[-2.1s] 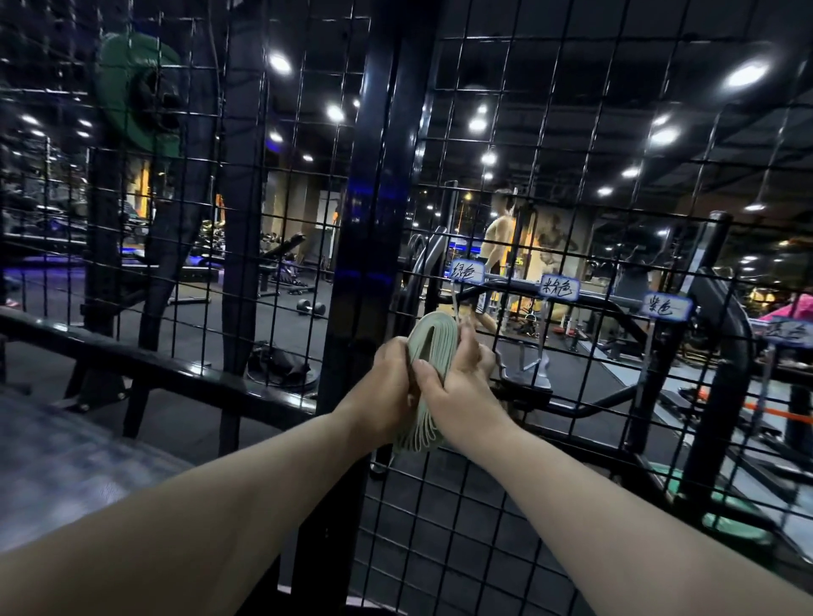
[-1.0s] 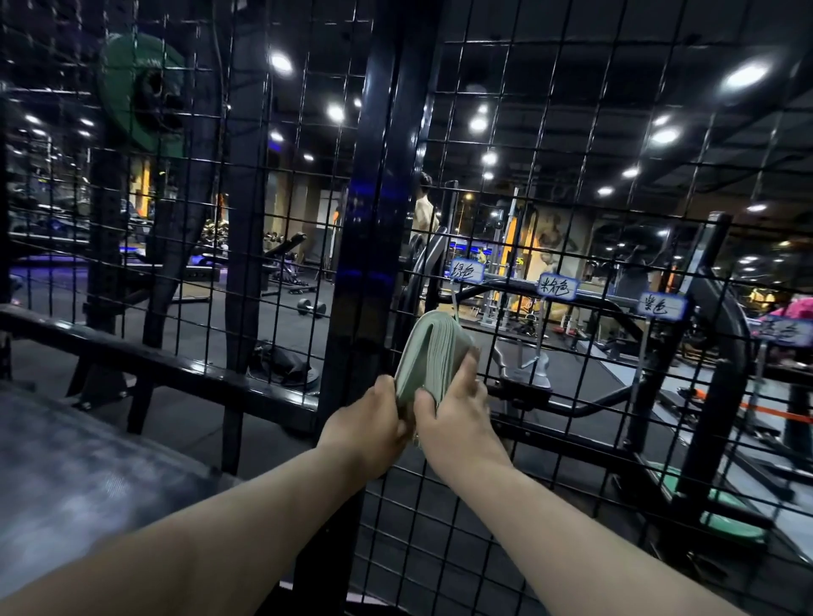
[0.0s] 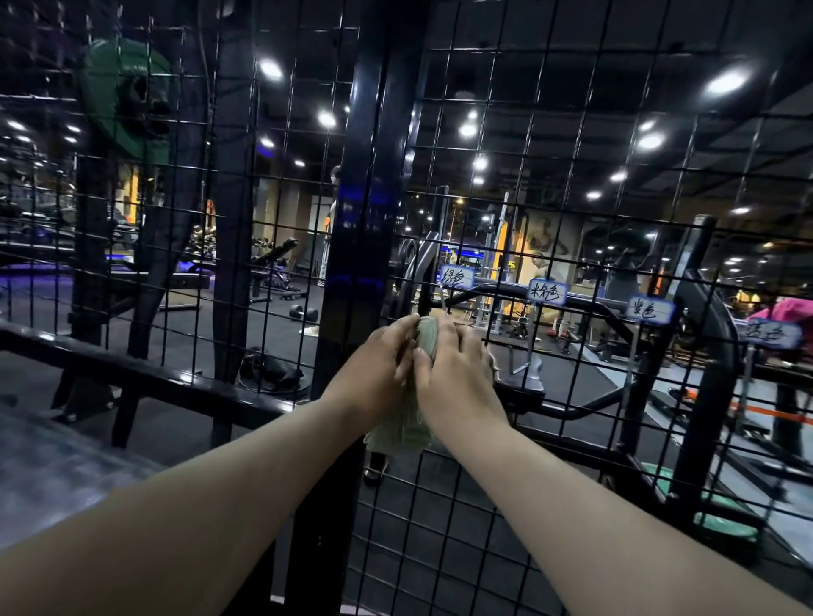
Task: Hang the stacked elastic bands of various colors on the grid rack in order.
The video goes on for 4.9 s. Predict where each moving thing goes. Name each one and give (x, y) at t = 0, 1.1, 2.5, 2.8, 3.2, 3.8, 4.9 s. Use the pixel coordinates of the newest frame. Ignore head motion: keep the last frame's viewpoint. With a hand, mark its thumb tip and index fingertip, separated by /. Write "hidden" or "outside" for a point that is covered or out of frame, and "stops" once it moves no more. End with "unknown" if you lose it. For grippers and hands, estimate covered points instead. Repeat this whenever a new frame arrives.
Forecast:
green elastic band stack: (412, 387) (427, 498) stops
left hand: (415, 340)/(421, 311) outside outside outside outside outside outside
right hand: (420, 346)/(445, 310) outside outside outside outside outside outside

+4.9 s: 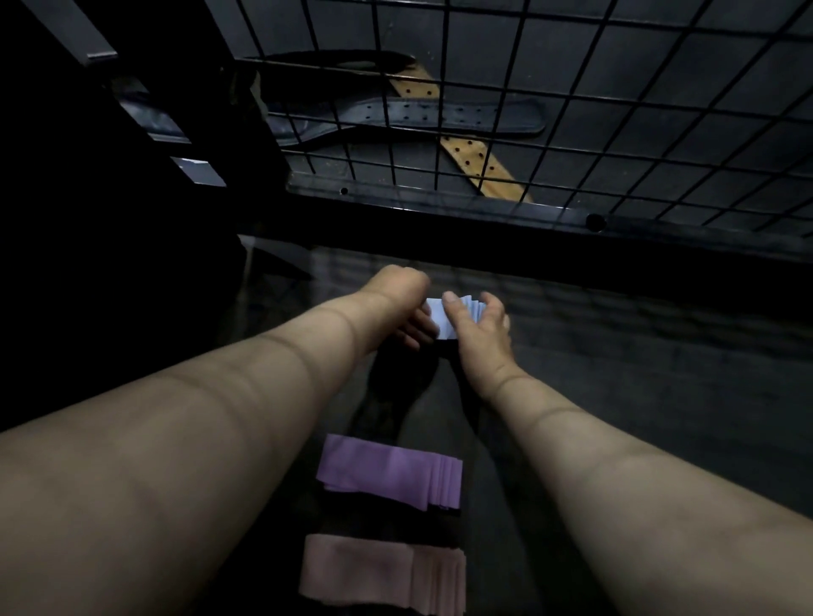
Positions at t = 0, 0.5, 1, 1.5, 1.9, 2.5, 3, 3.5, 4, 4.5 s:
light blue elastic band stack: (441, 316) (427, 316) (427, 316) (431, 282) (472, 181) hidden hidden hidden hidden hidden
left hand: (418, 300)/(433, 317) (379, 310)/(393, 297) (394, 307)/(394, 298) (449, 290)/(439, 275) (451, 278)/(463, 177) unknown
right hand: (446, 296)/(483, 293) (448, 321)/(482, 296) (449, 318)/(483, 285) (420, 329)/(434, 281) (434, 266)/(458, 195) unknown

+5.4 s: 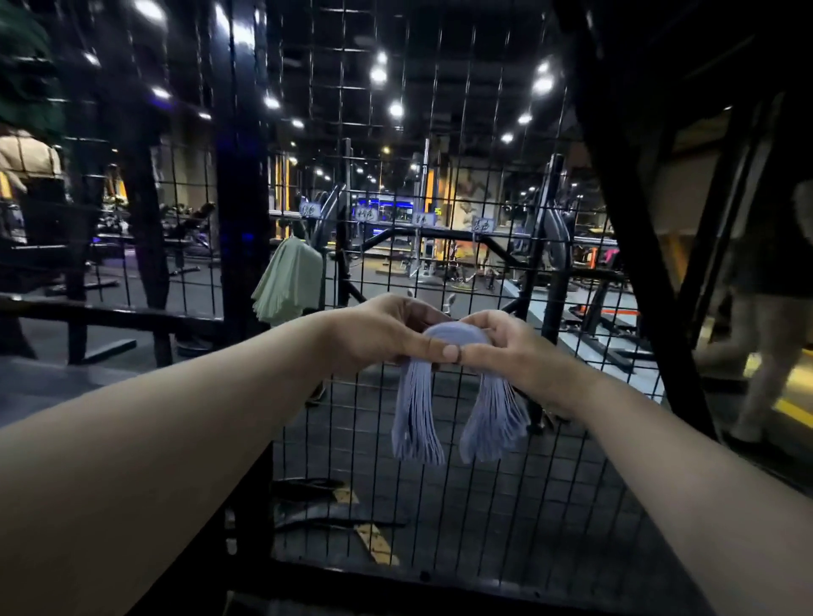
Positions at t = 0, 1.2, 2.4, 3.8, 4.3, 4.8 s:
light blue elastic band stack: (456, 340) (453, 270) (460, 257) (465, 291) stops
left hand: (458, 356)/(458, 343) (444, 261)/(439, 264) (460, 246)/(451, 261) (463, 294)/(457, 281) (454, 278)/(454, 282) (455, 317)/(445, 314)
right hand: (449, 358)/(452, 332) (444, 258)/(454, 266) (488, 252)/(476, 252) (478, 288)/(481, 278) (466, 297)/(480, 273) (463, 324)/(479, 302)

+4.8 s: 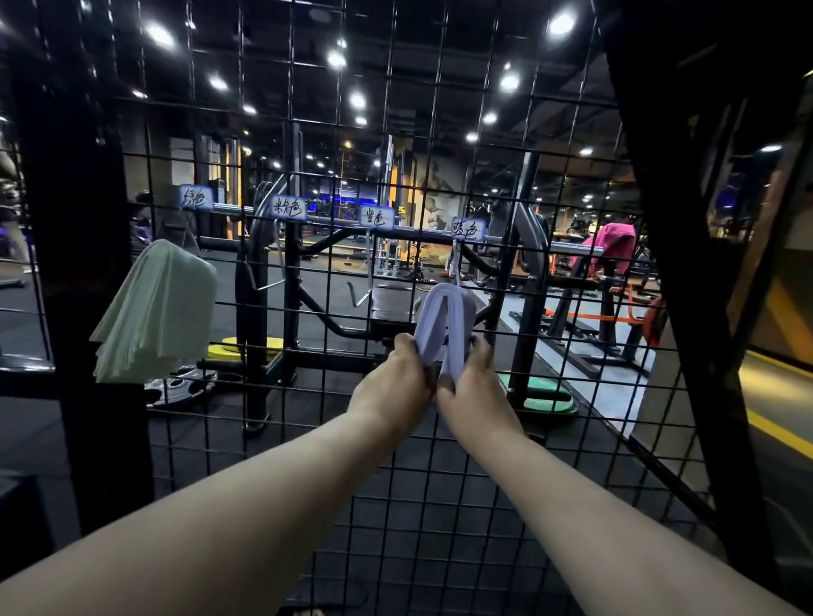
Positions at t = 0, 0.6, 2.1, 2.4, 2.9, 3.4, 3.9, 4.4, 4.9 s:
light blue elastic band stack: (446, 330) (444, 335) (440, 343) (441, 343) (439, 348) (436, 349) (437, 345) (445, 335) (442, 338)
left hand: (429, 366)/(415, 360) (441, 390)/(409, 372) (444, 299)/(446, 303) (448, 298)/(449, 305) (439, 301)/(444, 310) (441, 300)/(443, 306) (435, 319)/(428, 334) (430, 347)/(420, 368) (406, 387)/(414, 385)
right hand: (442, 376)/(465, 340) (420, 374)/(445, 370) (454, 302)/(463, 299) (459, 302)/(457, 295) (447, 301)/(459, 297) (445, 297)/(462, 295) (444, 304)/(466, 293) (434, 334)/(464, 314) (417, 374)/(442, 372)

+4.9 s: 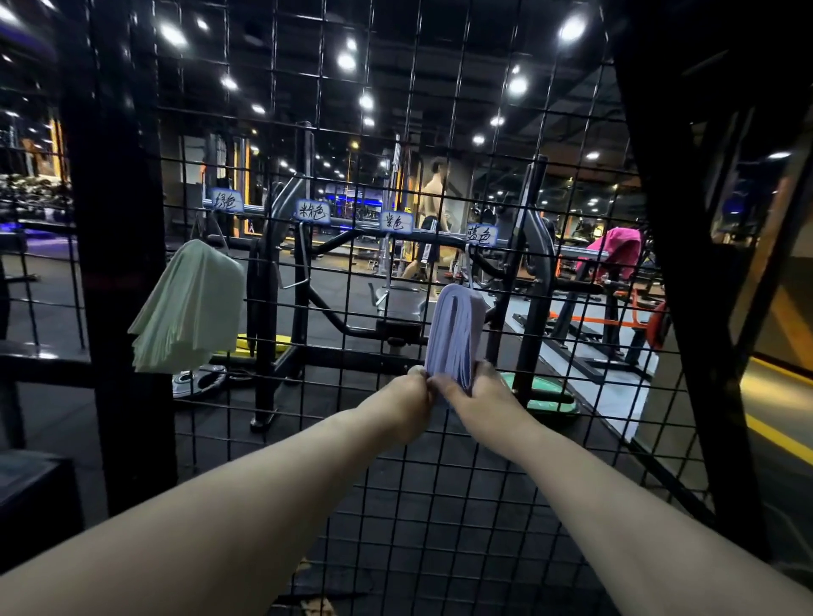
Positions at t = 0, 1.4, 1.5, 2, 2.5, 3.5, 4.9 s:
left hand: (420, 382)/(427, 381) (431, 354)/(437, 369) (422, 378)/(429, 391) (400, 400)/(401, 414) (431, 344)/(436, 330) (442, 299)/(424, 282) (447, 296)/(465, 303)
right hand: (431, 371)/(453, 369) (460, 336)/(473, 330) (460, 349)/(470, 354) (458, 391)/(483, 392) (456, 308)/(496, 300) (457, 294)/(472, 297) (465, 275)/(474, 300)

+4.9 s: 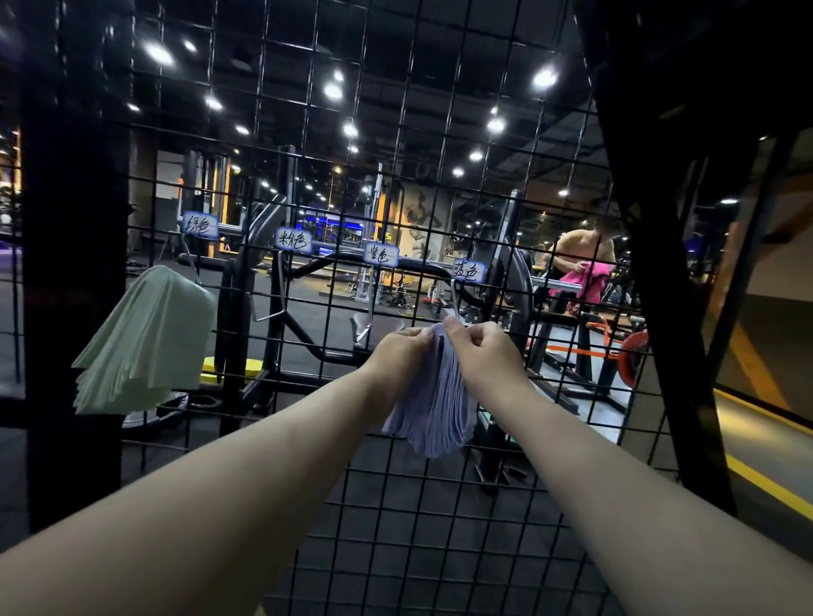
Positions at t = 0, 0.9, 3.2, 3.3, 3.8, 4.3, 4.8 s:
left hand: (431, 333)/(450, 340) (398, 449)/(427, 446) outside outside outside outside outside
right hand: (450, 313)/(459, 338) (446, 410)/(447, 410) outside outside outside outside outside

